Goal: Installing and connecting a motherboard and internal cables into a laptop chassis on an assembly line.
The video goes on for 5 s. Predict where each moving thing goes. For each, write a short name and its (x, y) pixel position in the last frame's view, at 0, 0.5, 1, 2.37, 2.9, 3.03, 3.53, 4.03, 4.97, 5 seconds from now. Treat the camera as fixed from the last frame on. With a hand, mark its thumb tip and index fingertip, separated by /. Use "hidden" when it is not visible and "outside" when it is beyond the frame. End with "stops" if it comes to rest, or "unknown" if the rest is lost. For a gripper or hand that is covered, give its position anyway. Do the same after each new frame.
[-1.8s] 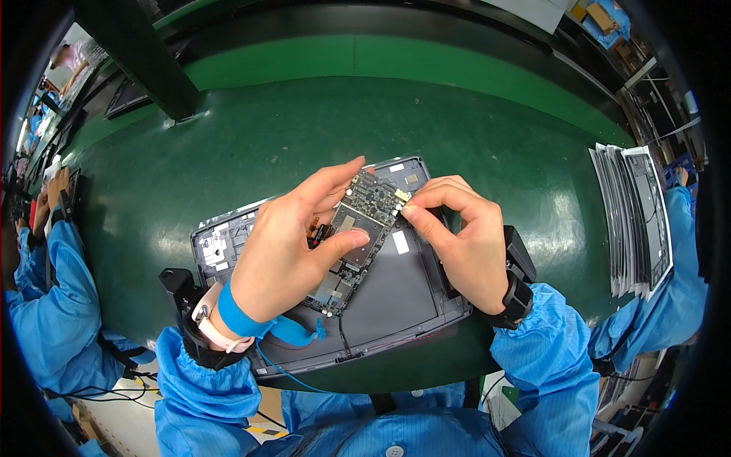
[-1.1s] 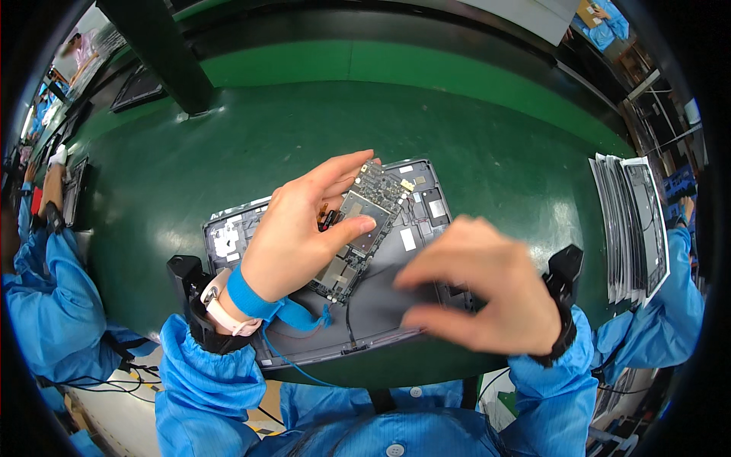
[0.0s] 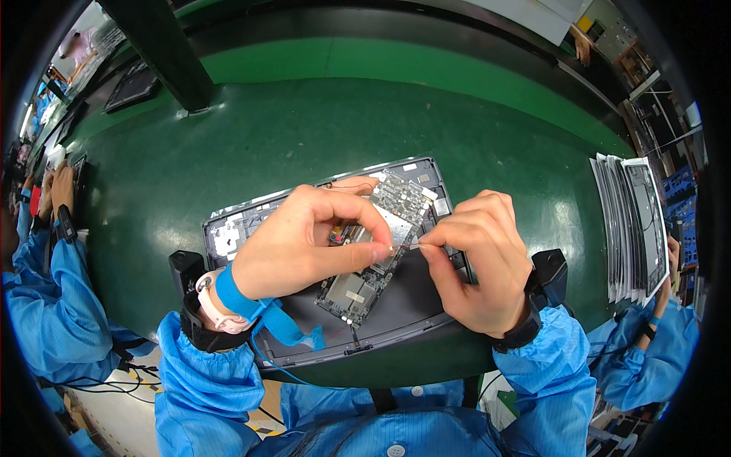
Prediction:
motherboard with metal shield: (375, 248) (375, 238) (374, 243) (376, 250) (367, 235) (353, 218) (343, 210) (345, 219) (347, 226) (347, 225)
left hand: (385, 257)/(383, 255) (379, 252)/(378, 249) (378, 237)/(386, 205) (371, 246)/(379, 167) (367, 241)/(368, 144) (352, 230)/(348, 125) (337, 198)/(357, 171) (340, 204)/(361, 180) (340, 233)/(361, 199) (341, 233)/(361, 199)
right hand: (424, 247)/(434, 236) (411, 251)/(413, 240) (426, 216)/(432, 210) (425, 224)/(434, 219) (419, 219)/(426, 211) (416, 221)/(423, 212) (414, 230)/(416, 224) (417, 231)/(417, 226) (413, 235)/(412, 229) (414, 235)/(411, 228)

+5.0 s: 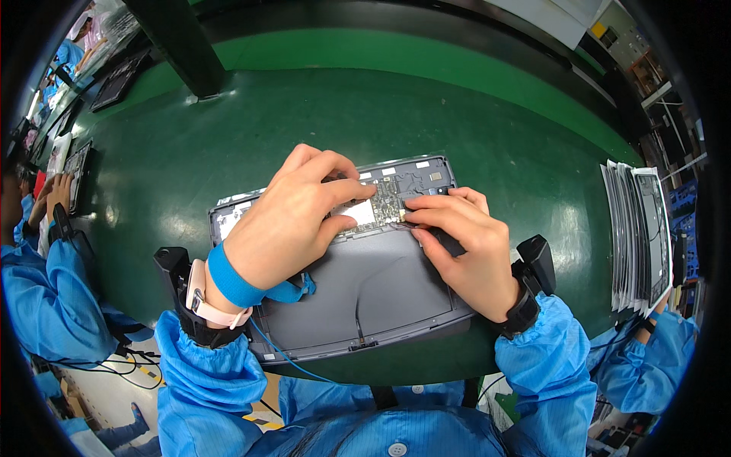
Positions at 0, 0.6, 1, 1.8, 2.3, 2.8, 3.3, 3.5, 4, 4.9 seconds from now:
gray laptop chassis: (346, 260) (346, 260) (346, 260) (346, 260) (346, 260) (356, 251) (369, 232) (400, 120) (321, 25) (248, 2)
motherboard with metal shield: (354, 211) (341, 207) (298, 219) (306, 218) (296, 218) (296, 218) (319, 177) (389, 55) (317, 2) outside
left hand: (347, 222)/(369, 188) (314, 209)/(343, 168) (245, 137)/(253, 121) (251, 137)/(258, 130) (253, 137)/(260, 129) (254, 137)/(261, 131) (240, 128)/(244, 123) (250, 128)/(234, 112) (302, 160)/(288, 135) (284, 127)/(246, 93)
right hand: (421, 227)/(419, 220) (417, 234)/(404, 217) (364, 213)/(338, 195) (313, 216)/(289, 211) (335, 190)/(315, 182) (487, 235)/(466, 216) (491, 191)/(465, 193) (511, 114)/(492, 116) (405, 27)/(393, 28) (392, 45)/(412, 9)

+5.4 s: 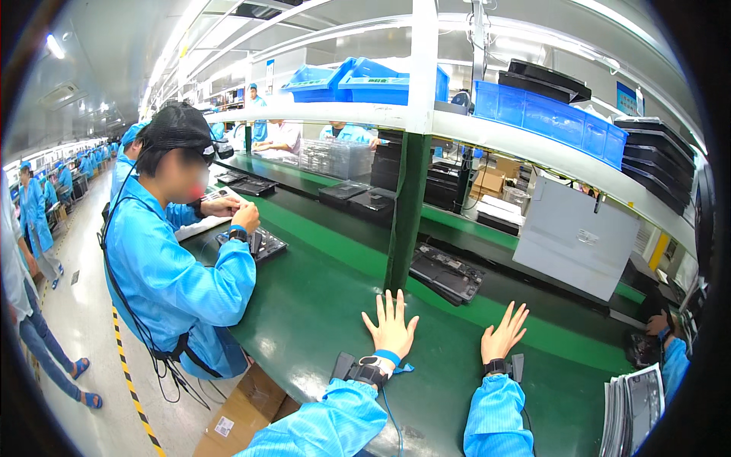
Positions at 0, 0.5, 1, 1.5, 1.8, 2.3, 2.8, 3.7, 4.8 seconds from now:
gray laptop chassis: (643, 348) (643, 348) (643, 348) (643, 348) (643, 348) (643, 348) (643, 348) (643, 348) (627, 343)
left hand: (416, 318)/(398, 291) (419, 332)/(402, 307) (412, 339)/(399, 315) (445, 349)/(430, 320) (469, 327)/(454, 314) (437, 329)/(446, 326) (446, 326)/(457, 320) (491, 359)/(490, 339) (489, 363)/(493, 355)
right hand: (493, 330)/(515, 301) (497, 350)/(522, 322) (484, 360)/(503, 348) (484, 360)/(504, 347) (486, 359)/(507, 344) (495, 354)/(514, 337) (506, 354)/(519, 338) (504, 354)/(514, 344) (606, 350)/(611, 351)

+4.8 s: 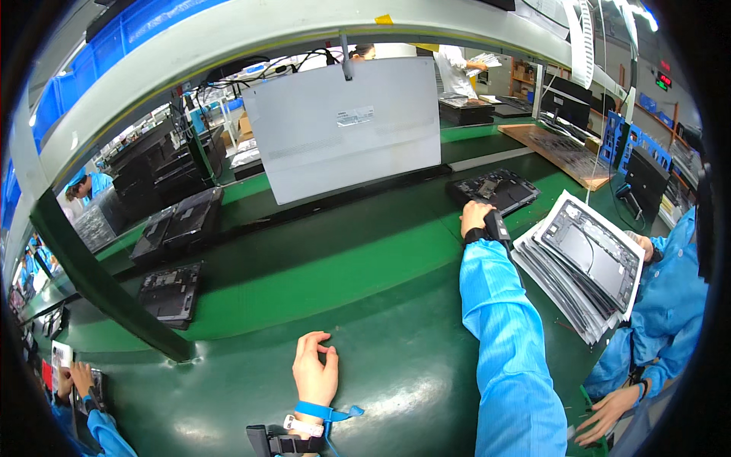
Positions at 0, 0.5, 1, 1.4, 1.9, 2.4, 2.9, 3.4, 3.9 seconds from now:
gray laptop chassis: (495, 192) (489, 195) (431, 246) (376, 349) (342, 444) stops
motherboard with metal shield: (488, 189) (482, 190) (418, 240) (362, 337) (322, 430) (318, 435) (321, 433) (339, 422) (352, 426)
left hand: (330, 351)/(327, 339) (329, 352)/(326, 341) (321, 331)/(314, 316) (308, 365)/(297, 336) (252, 444)/(236, 401) (263, 431)/(250, 414) (332, 434)/(309, 416) (346, 411)/(325, 394) (364, 428)/(362, 422)
right hand: (472, 210)/(479, 207) (463, 214)/(465, 213) (407, 284)/(411, 269) (358, 431)/(341, 407) (429, 399)/(423, 385) (420, 420)/(413, 414) (403, 414)/(401, 407) (385, 405)/(376, 391) (378, 422)/(377, 407)

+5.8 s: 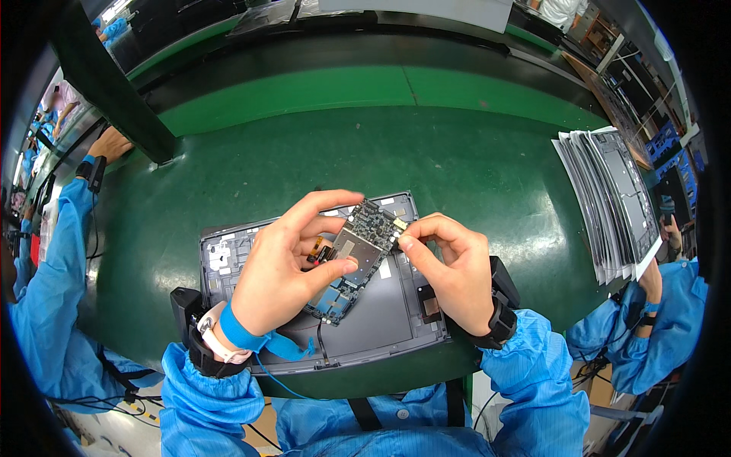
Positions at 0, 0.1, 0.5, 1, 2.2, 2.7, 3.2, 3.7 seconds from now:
motherboard with metal shield: (355, 260) (355, 260) (354, 260) (351, 264) (340, 249) (337, 242) (342, 246) (342, 245)
left hand: (355, 268)/(358, 206) (355, 271)/(355, 201) (349, 272)/(350, 198) (348, 277)/(351, 202) (337, 250)/(342, 180) (339, 245)/(340, 233) (348, 257)/(345, 254) (340, 251)/(342, 219)

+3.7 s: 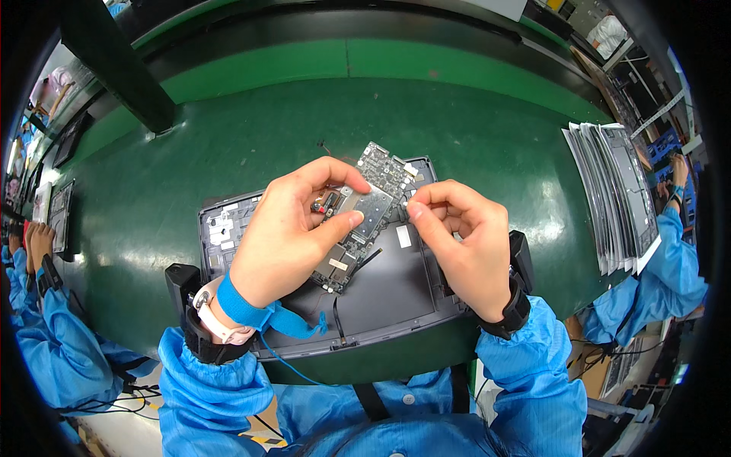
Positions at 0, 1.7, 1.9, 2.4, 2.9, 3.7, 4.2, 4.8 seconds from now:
motherboard with metal shield: (361, 217) (369, 227) (369, 225) (367, 222) (367, 221) (364, 223) (337, 218) (329, 202)
left hand: (359, 224)/(362, 189) (368, 232)/(366, 165) (369, 232)/(369, 166) (368, 229)/(366, 159) (368, 227)/(368, 163) (366, 234)/(370, 163) (332, 226)/(345, 140) (323, 192)/(343, 155)
right hand: (409, 211)/(411, 207) (418, 202)/(417, 201) (418, 198)/(417, 197) (417, 196)/(416, 195) unknown

